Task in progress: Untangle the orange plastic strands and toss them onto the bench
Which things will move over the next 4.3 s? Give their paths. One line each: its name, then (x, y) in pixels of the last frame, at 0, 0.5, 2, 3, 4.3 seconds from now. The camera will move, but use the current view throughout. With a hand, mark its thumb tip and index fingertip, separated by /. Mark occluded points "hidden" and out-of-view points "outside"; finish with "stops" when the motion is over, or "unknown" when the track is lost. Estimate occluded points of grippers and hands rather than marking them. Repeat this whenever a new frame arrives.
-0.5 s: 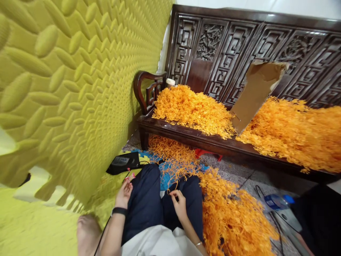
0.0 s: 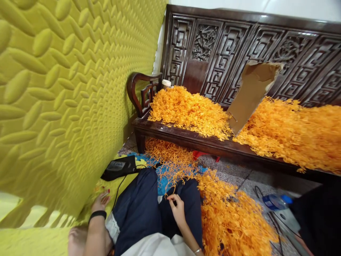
right hand: (170, 199)/(167, 201) (170, 199)/(167, 201) (205, 131)/(206, 128) (213, 120)/(215, 118) (197, 170)/(196, 167)

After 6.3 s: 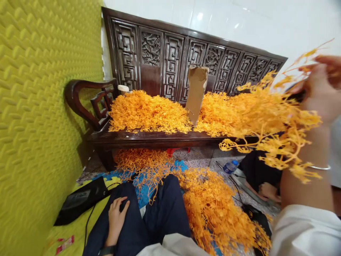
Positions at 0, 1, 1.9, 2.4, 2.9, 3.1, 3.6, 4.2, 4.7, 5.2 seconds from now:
branching orange plastic strand: hidden (177, 138) (225, 181) (236, 149) (192, 149) (169, 160) (156, 167) (155, 197) (157, 208) (163, 215)
left hand: (130, 201)/(127, 199) (185, 150)/(169, 138) (198, 197)/(194, 197) (208, 227)/(199, 208) (183, 181)/(193, 183) (173, 185)/(171, 161) (147, 170)/(149, 167) (155, 188)/(157, 184) (162, 186)/(162, 192) (165, 205)/(160, 218)

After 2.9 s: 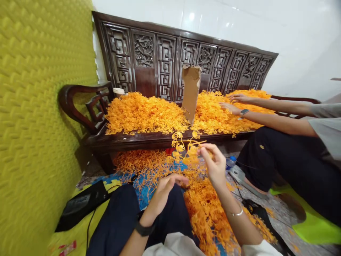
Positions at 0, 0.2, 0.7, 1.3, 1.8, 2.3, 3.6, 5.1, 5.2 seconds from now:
branching orange plastic strand: (186, 146) (164, 158) (152, 166) (153, 196) (155, 205) (161, 212) (152, 197) (138, 207) (134, 215)
left hand: (179, 177)/(189, 179) (169, 182)/(166, 159) (143, 169)/(146, 167) (152, 187)/(154, 183) (159, 184)/(160, 190) (163, 202)/(158, 216) (154, 184)/(153, 194) (135, 200)/(134, 215) (132, 202)/(132, 217)
right hand: (204, 147)/(202, 145) (174, 174)/(168, 167) (159, 206)/(148, 200) (161, 177)/(159, 175) (165, 173)/(165, 174) (190, 166)/(189, 167) (154, 167)/(154, 170) unknown

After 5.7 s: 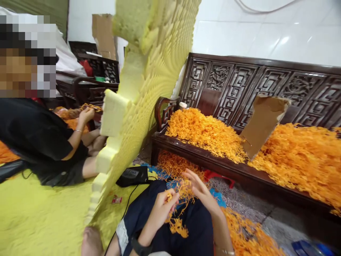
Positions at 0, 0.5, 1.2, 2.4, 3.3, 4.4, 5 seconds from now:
branching orange plastic strand: (178, 206) (189, 216) (198, 225) (187, 186) (189, 197) (204, 191) (189, 192)
left hand: (180, 193)/(177, 206) (197, 208)/(198, 214) (204, 212)/(206, 214) (187, 171)/(188, 175) (190, 181)/(191, 185) (208, 182)/(208, 184) (185, 172)/(186, 171)
right hand: (191, 185)/(188, 171) (203, 205)/(201, 199) (213, 194)/(213, 196) (192, 170)/(190, 169) unknown

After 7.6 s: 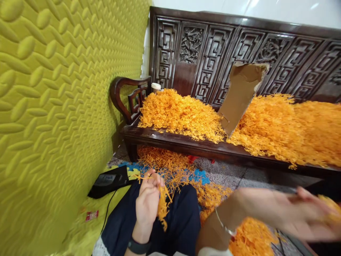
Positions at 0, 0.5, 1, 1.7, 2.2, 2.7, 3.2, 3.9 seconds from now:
branching orange plastic strand: (162, 199) (168, 186) (170, 178) (165, 182) (167, 189) (172, 191) (179, 212) (171, 198)
left hand: (155, 186)/(154, 173) (151, 185)/(148, 161) (161, 179)/(156, 169) (157, 177)/(161, 176) (164, 181)/(166, 183) (170, 183)/(172, 187) (180, 199)/(183, 204) (169, 186)/(171, 190)

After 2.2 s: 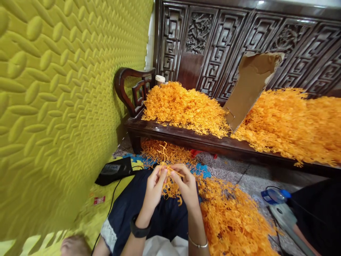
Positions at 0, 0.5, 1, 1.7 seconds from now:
branching orange plastic strand: (169, 178) (174, 181) (181, 200) (173, 187)
left hand: (167, 170)/(168, 172) (172, 173)/(174, 177) (182, 187)/(184, 193) (172, 175)/(174, 180)
right hand: (173, 173)/(172, 172) (178, 170)/(182, 167) (199, 173)/(198, 170) (181, 177)/(180, 173)

